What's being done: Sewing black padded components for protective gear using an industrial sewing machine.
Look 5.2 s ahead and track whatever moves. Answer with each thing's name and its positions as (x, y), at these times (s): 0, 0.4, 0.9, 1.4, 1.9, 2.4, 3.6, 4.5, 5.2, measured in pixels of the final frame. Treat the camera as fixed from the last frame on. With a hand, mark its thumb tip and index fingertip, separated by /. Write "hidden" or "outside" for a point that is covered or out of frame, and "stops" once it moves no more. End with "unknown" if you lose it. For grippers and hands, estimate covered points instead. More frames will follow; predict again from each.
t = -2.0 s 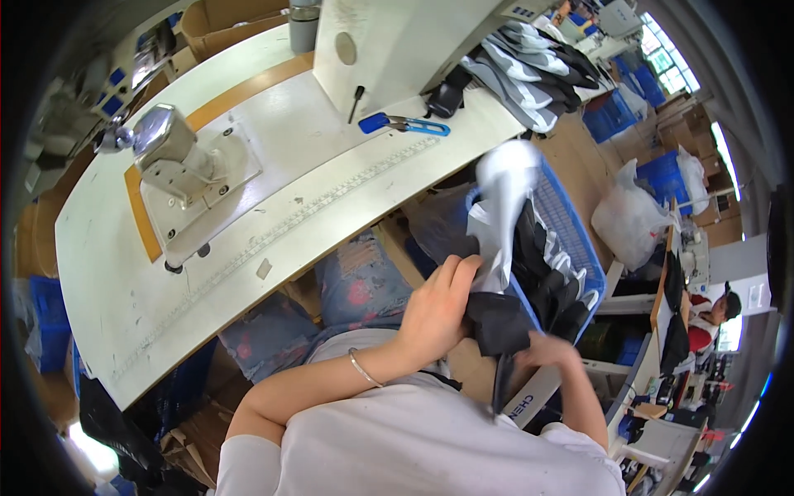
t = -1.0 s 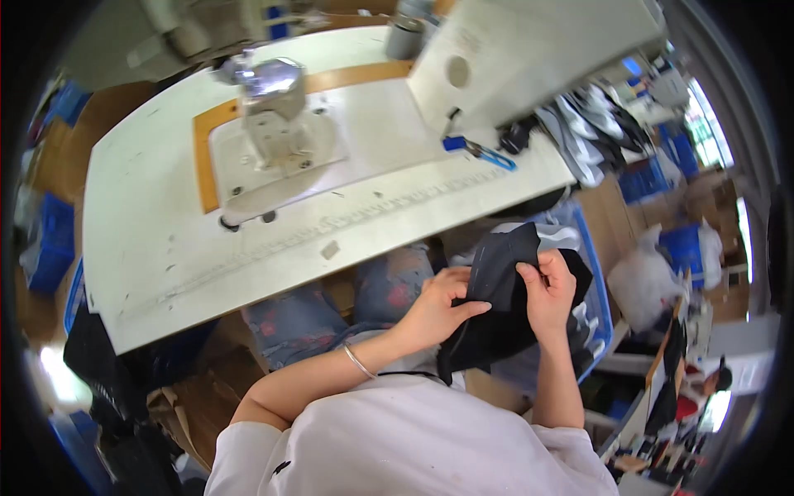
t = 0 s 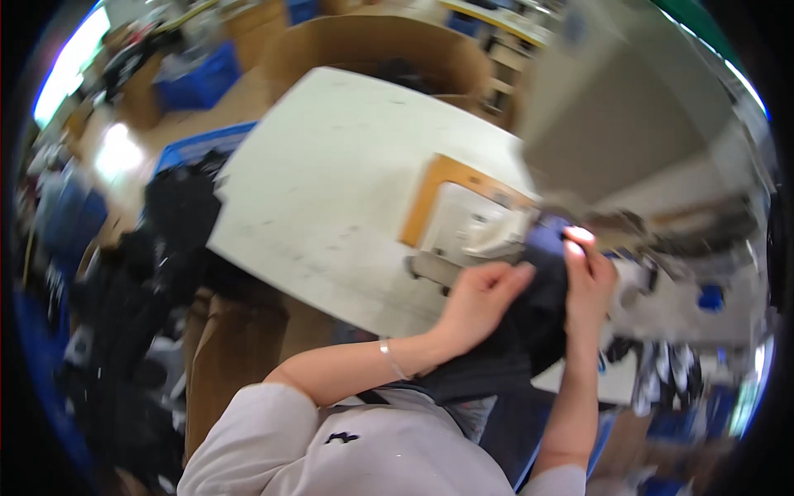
black and grey fabric boot liner with ribbed cuff: (527, 316) (522, 323) (522, 320) (525, 338) (527, 329) (523, 328) (533, 326) (543, 320) (528, 324)
black molded padded panel: (184, 211) (189, 225) (288, 200) (435, 303) (443, 302) (456, 292) (471, 290) (454, 293) (436, 282)
left hand: (523, 271)/(515, 295) (220, 183)/(210, 152) (277, 104)/(275, 76) (488, 205)/(474, 208) (482, 194)/(482, 194) (491, 193)/(493, 178) (501, 194)/(506, 171) (496, 190)/(496, 177) (488, 185)/(492, 197)
right hand: (574, 247)/(569, 237) (580, 249)/(575, 237) (560, 250)/(568, 234) (548, 267)/(559, 247) (549, 264)/(558, 247) (545, 263)/(555, 249) (553, 258)/(561, 265) (559, 252)/(567, 273) (564, 250)/(565, 242)

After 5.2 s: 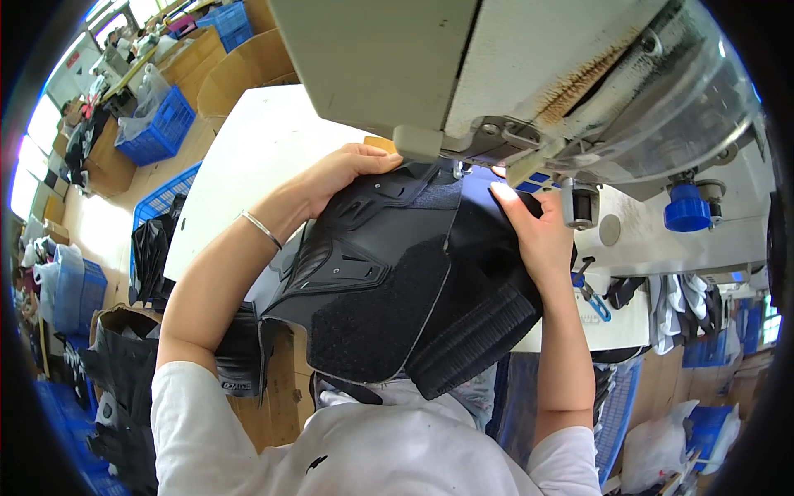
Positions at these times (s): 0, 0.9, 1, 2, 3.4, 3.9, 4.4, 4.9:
black and grey fabric boot liner with ribbed cuff: (484, 285) (501, 280) (501, 279) (501, 271) (507, 265) (541, 259) (530, 252) (509, 260)
black molded padded panel: (354, 267) (358, 275) (358, 275) (357, 261) (348, 239) (329, 246) (330, 235) (360, 203)
left hand: (394, 154)/(406, 164) (392, 145)/(393, 152) (391, 145)/(394, 151) (392, 144)/(401, 138) (370, 132)/(367, 116) (407, 335)/(413, 323) (459, 312)/(446, 282) (366, 255)/(390, 221)
right hand: (499, 195)/(503, 187) (501, 193)/(506, 188) (501, 193)/(506, 188) (510, 201)/(515, 200) (536, 191)/(550, 175) (503, 307)/(509, 281) (506, 280)/(509, 257) (473, 290)/(491, 274)

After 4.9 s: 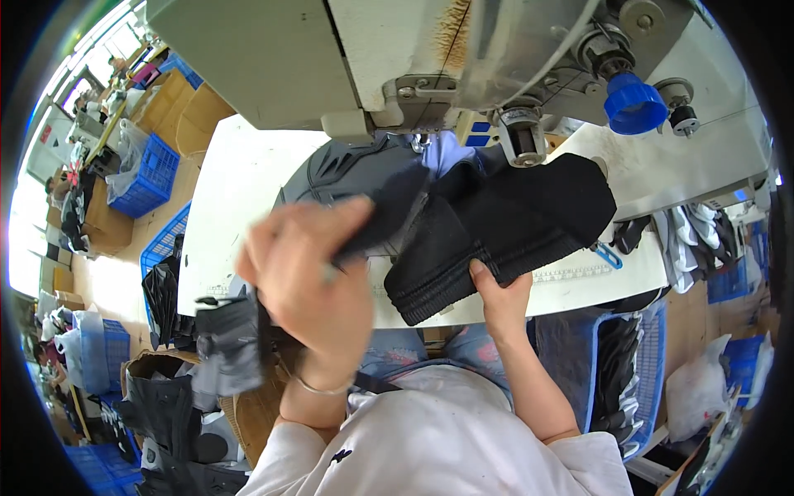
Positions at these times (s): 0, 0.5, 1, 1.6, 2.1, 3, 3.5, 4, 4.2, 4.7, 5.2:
black and grey fabric boot liner with ribbed cuff: (502, 226) (526, 220) (542, 203) (544, 197) (520, 212) (534, 196) (516, 209) (506, 218) (504, 218) (499, 221) (510, 215)
black molded padded panel: (329, 198) (307, 234) (310, 238) (311, 230) (304, 215) (300, 208) (289, 177) (295, 176) (295, 176) (294, 165) (294, 165)
left hand: (347, 247)/(359, 210) (409, 288)/(413, 270) (414, 282)/(421, 279) (424, 271)/(432, 259) (403, 254)/(415, 224) (420, 255)/(432, 236) (396, 250)/(410, 230) (411, 231)/(410, 205) (414, 241)/(417, 213) (393, 220)/(396, 199) (408, 220)/(406, 193)
right hand: (472, 262)/(488, 243) (471, 268)/(491, 249) (485, 257)/(500, 237) (490, 243)/(503, 218) (466, 251)/(481, 235) (478, 240)/(486, 221) (455, 242)/(468, 222) (441, 245)/(456, 225) (440, 246)/(453, 224) (429, 246)/(442, 227) (445, 244)/(459, 226)

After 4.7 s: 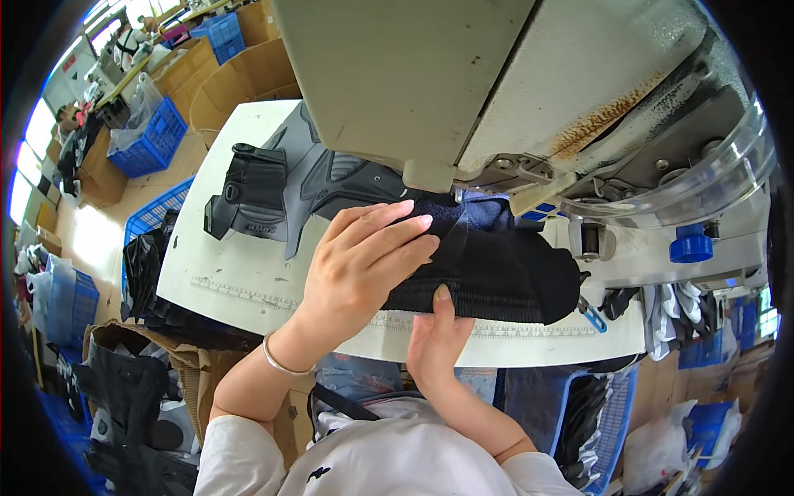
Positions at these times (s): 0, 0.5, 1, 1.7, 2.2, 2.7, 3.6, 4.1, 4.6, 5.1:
black and grey fabric boot liner with ribbed cuff: (494, 267) (505, 263) (498, 263) (421, 234) (136, 237) (122, 382) (136, 365) (136, 365) hidden hidden
black molded padded panel: (325, 180) (327, 180) (316, 187) (134, 308) hidden (104, 454) (117, 437) (95, 405) hidden hidden
left hand: (414, 259)/(424, 240) (431, 264)/(438, 238) (378, 262)/(431, 231) (176, 236)/(189, 206) unknown
right hand: (437, 288)/(451, 270) (453, 288)/(468, 272) (449, 290)/(465, 268) (408, 330)/(367, 341) (128, 388)/(120, 374) (257, 365)/(248, 360) (310, 350)/(300, 344) (315, 338)/(307, 331) (289, 308)/(277, 302) (264, 325)/(249, 320)

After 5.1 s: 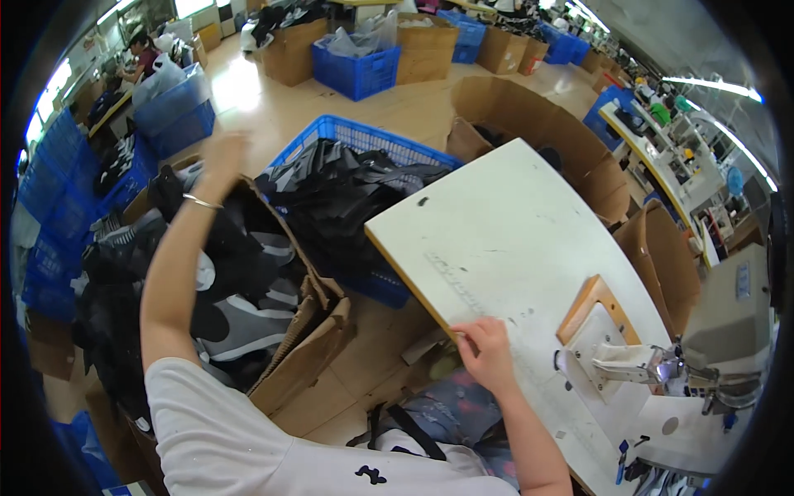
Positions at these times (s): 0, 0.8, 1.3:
black molded padded panel: hidden (400, 137) (502, 267)
left hand: (237, 145)/(238, 145) (471, 196)/(471, 193) (461, 246)/(482, 243)
right hand: (463, 339)/(457, 328) outside outside

